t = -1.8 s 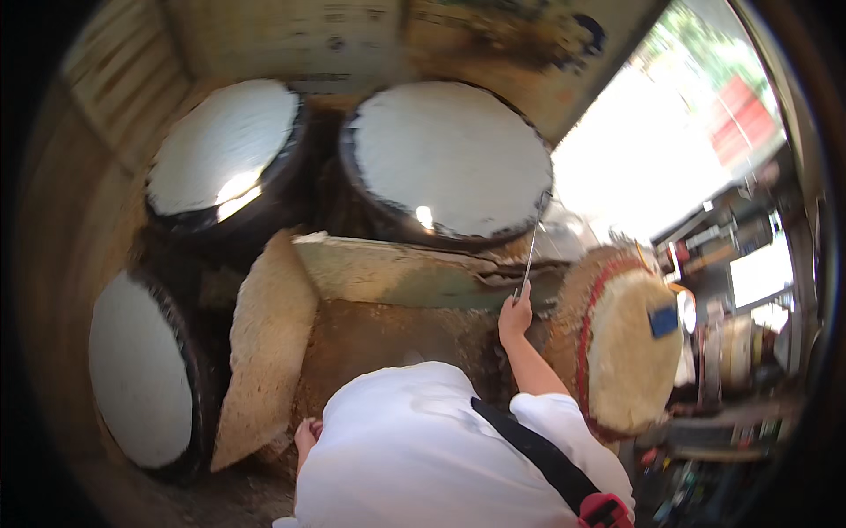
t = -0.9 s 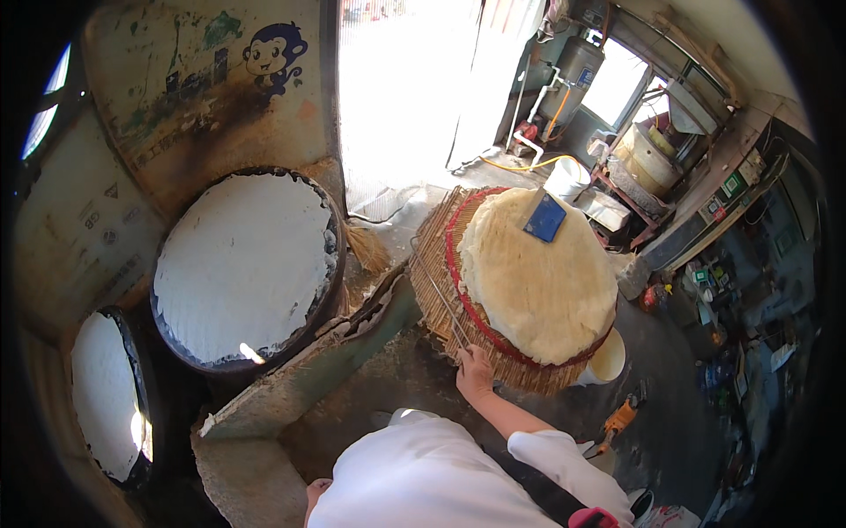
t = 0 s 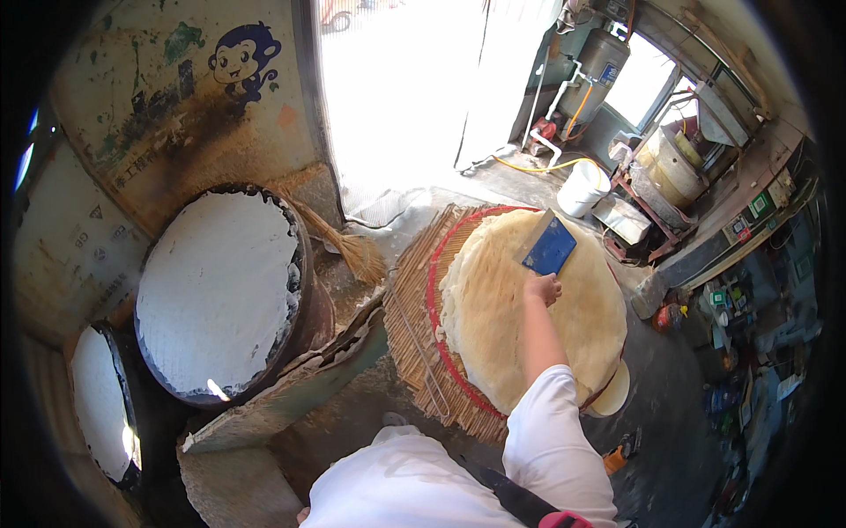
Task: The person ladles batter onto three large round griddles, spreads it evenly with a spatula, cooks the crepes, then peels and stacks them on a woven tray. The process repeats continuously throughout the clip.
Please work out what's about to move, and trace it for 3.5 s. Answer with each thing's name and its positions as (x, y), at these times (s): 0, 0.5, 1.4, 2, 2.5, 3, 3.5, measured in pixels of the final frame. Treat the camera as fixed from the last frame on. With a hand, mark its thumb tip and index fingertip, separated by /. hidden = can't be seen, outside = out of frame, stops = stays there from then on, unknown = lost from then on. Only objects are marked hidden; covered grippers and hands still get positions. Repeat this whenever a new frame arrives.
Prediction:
blue scraper with metal edge: (549, 246) (547, 240) (347, 333) (275, 339) (320, 287) (303, 280) (222, 412)
left hand: (307, 494)/(310, 499) (312, 487)/(315, 494) (317, 520)/(321, 525) outside outside outside outside
right hand: (533, 274)/(551, 279) (531, 261)/(566, 264) (370, 342)/(370, 334) (290, 359)/(299, 353) (328, 305)/(343, 304) (313, 299)/(325, 297) (229, 406)/(235, 399)

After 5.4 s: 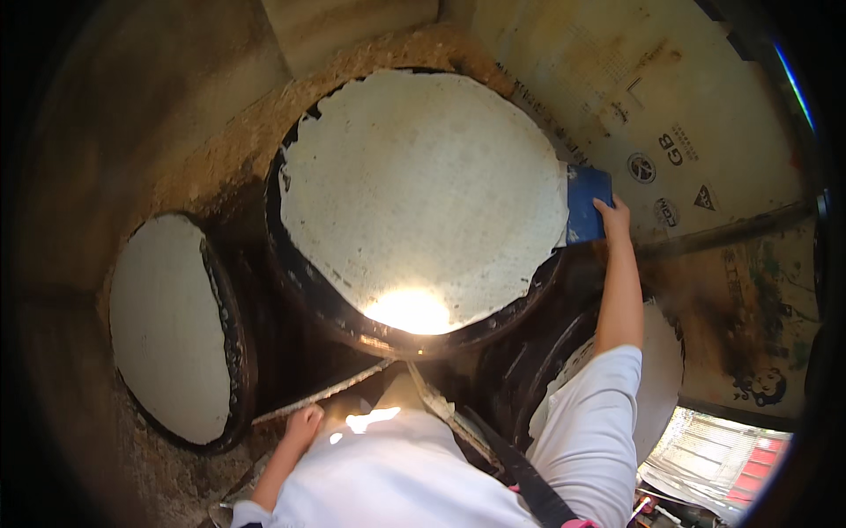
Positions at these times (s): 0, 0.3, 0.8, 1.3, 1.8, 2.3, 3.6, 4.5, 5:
blue scraper with metal edge: (586, 205) (529, 320) (478, 365) (450, 352) (495, 282) hidden hidden (447, 167) (437, 153)
large round crepe: (423, 198) (423, 198) (422, 198) (420, 179) (414, 172) (409, 170) (407, 135) (431, 111) (410, 130)
left hand: (319, 417)/(320, 420) (403, 361)/(391, 338) (443, 328)/(442, 309) (437, 280)/(430, 282) (431, 280)/(434, 277) (446, 276)/(444, 273) (431, 207)/(427, 199) (409, 120)/(406, 122) (509, 211)/(508, 208)
right hand: (594, 199)/(601, 191) (542, 316)/(558, 292) (496, 374)/(498, 359) (478, 383)/(473, 364) (524, 295)/(505, 270) (417, 276)/(421, 260) (415, 221)/(410, 204) (478, 173)/(456, 154) (466, 178)/(452, 154)

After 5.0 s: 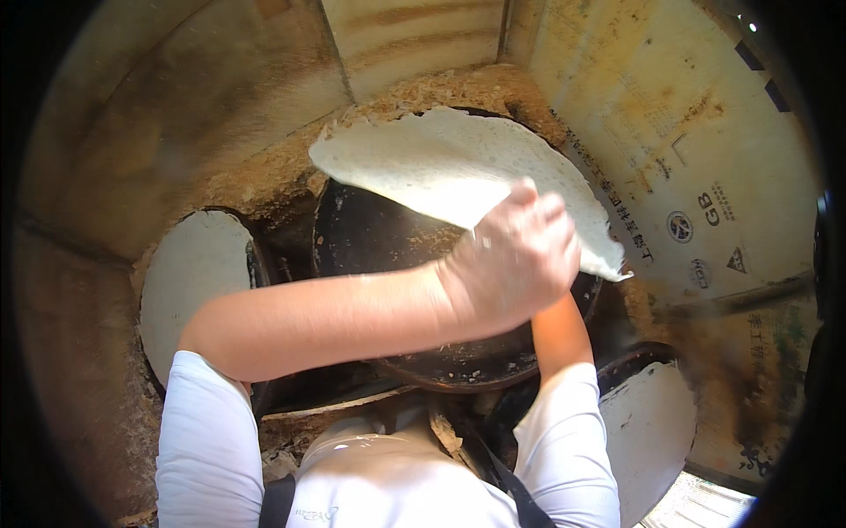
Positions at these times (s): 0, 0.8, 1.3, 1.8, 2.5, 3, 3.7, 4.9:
blue scraper with metal edge: (486, 194) (475, 172) (468, 219) (455, 410) outside outside outside outside
large round crepe: (463, 169) (481, 92) (469, 152) (436, 254) (360, 503) outside outside outside
left hand: (541, 261)/(539, 258) (432, 42)/(422, 37) (452, 190)/(456, 176) (382, 355)/(380, 356) (240, 440)/(239, 443) unknown
right hand: (510, 222)/(500, 198) (515, 178)/(493, 163) (472, 196)/(472, 174) (487, 428)/(480, 413) outside outside unknown

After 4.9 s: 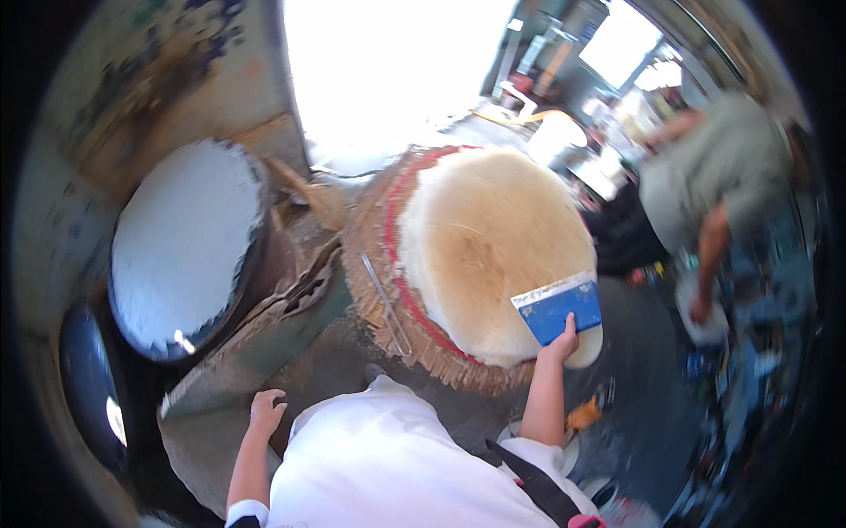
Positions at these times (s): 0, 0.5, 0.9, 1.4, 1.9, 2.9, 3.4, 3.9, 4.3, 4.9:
blue scraper with metal edge: (558, 309) (309, 272) (165, 404) (121, 448) (121, 454) (71, 419) (109, 473) (64, 322) (98, 360) (251, 314)
left hand: (286, 408)/(284, 396) (301, 473)/(297, 468) (316, 526)/(314, 526) (299, 521)/(298, 519) (288, 511)/(287, 507) outside/(305, 524) (283, 522)/(282, 517) (319, 521)/(320, 516) (280, 522)/(281, 518) outside/(306, 524)
right hand: (574, 314)/(571, 312) (323, 279)/(322, 259) (172, 403)/(165, 386) (126, 432)/(124, 436) (116, 439)/(116, 441) (71, 409)/(71, 410) (112, 470)/(110, 471) (65, 311)/(66, 314) (98, 342)/(96, 348) (260, 326)/(268, 320)

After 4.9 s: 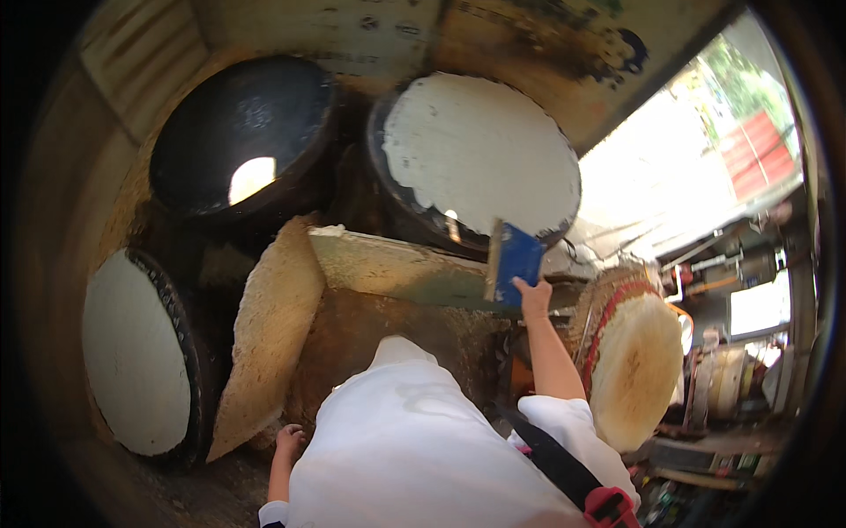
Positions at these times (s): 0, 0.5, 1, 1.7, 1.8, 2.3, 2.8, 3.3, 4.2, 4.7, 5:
blue scraper with metal edge: (514, 264) (633, 329) hidden hidden hidden hidden hidden hidden hidden hidden hidden
long-handled metal ladle: hidden hidden hidden outside outside (412, 527) outside outside outside outside outside
long flat batter spatula: hidden hidden hidden outside outside (388, 527) (352, 474) (345, 485) outside outside outside
left hand: (300, 433)/(300, 428) (327, 402)/(327, 398) (345, 433)/(338, 426) outside outside (447, 525)/(448, 524) outside outside (471, 516)/(472, 515) outside outside
right hand: (516, 279)/(520, 280) (639, 335)/(638, 341) (625, 302)/(629, 305) (386, 393)/(373, 392) (400, 457)/(391, 457) (433, 509)/(431, 507) (386, 438)/(367, 433) (379, 452)/(365, 450) (422, 509)/(406, 516) (432, 522)/(418, 524) (441, 527)/outside

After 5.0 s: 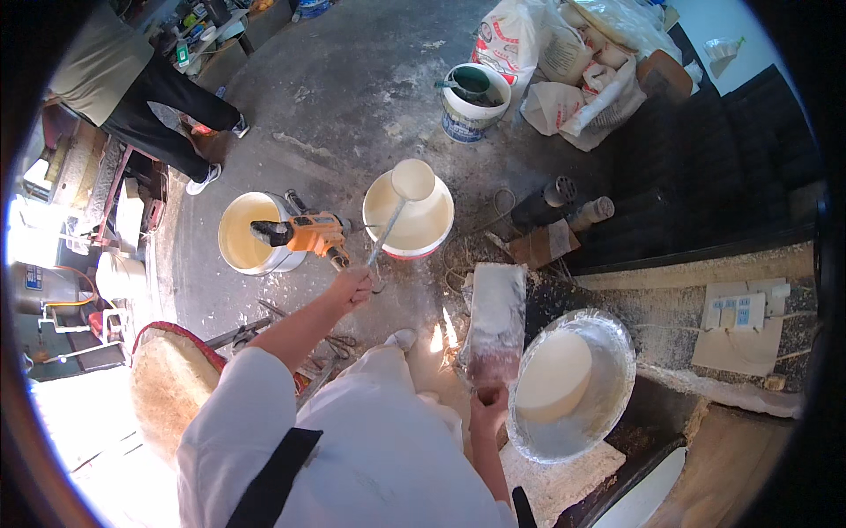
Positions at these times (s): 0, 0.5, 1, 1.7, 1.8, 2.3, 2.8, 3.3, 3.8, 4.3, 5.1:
long-handled metal ladle: (395, 215) (415, 249) (419, 231) (417, 231) (412, 224) (386, 203) (588, 378) outside outside outside hidden
long flat batter spatula: (497, 327) (494, 339) (492, 355) (487, 345) (480, 334) (443, 258) (567, 349) outside outside outside outside
left hand: (367, 267)/(368, 278) (406, 286)/(408, 290) (402, 275)/(401, 280) (401, 286)/(403, 292) (394, 278)/(396, 286) (321, 257)/(318, 272) (478, 403)/(463, 421) outside outside outside (537, 412)/(532, 416)
right hand: (475, 393)/(488, 387) (467, 401)/(477, 397) (457, 412)/(470, 409) (456, 407)/(468, 402) (457, 397)/(470, 391) (453, 320)/(470, 304) (529, 384)/(539, 387) outside outside outside outside

